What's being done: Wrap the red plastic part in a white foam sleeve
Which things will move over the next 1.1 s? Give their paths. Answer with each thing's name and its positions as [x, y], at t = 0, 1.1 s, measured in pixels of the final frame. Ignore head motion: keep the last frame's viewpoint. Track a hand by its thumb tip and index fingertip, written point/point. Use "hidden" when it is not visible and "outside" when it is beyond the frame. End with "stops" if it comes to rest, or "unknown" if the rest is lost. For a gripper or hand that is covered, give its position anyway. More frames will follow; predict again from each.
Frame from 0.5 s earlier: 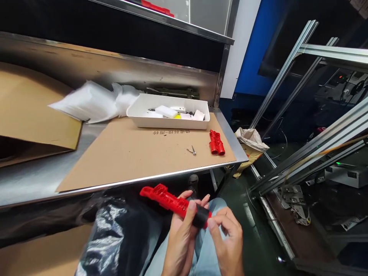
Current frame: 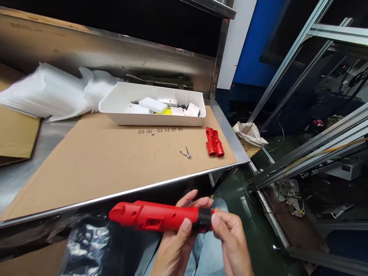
red plastic part with black grip: [162, 217] [174, 238]
left hand: [188, 213]/[193, 194] [208, 223]/[206, 212]
right hand: [214, 215]/[203, 226] [205, 216]/[202, 224]

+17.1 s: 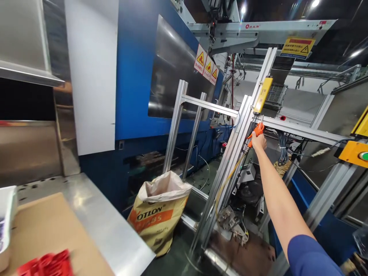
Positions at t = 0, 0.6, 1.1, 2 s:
orange air blow gun: [257, 132] [307, 150] outside outside
right hand: [253, 133]/[257, 135] [311, 145]/[294, 141] outside outside

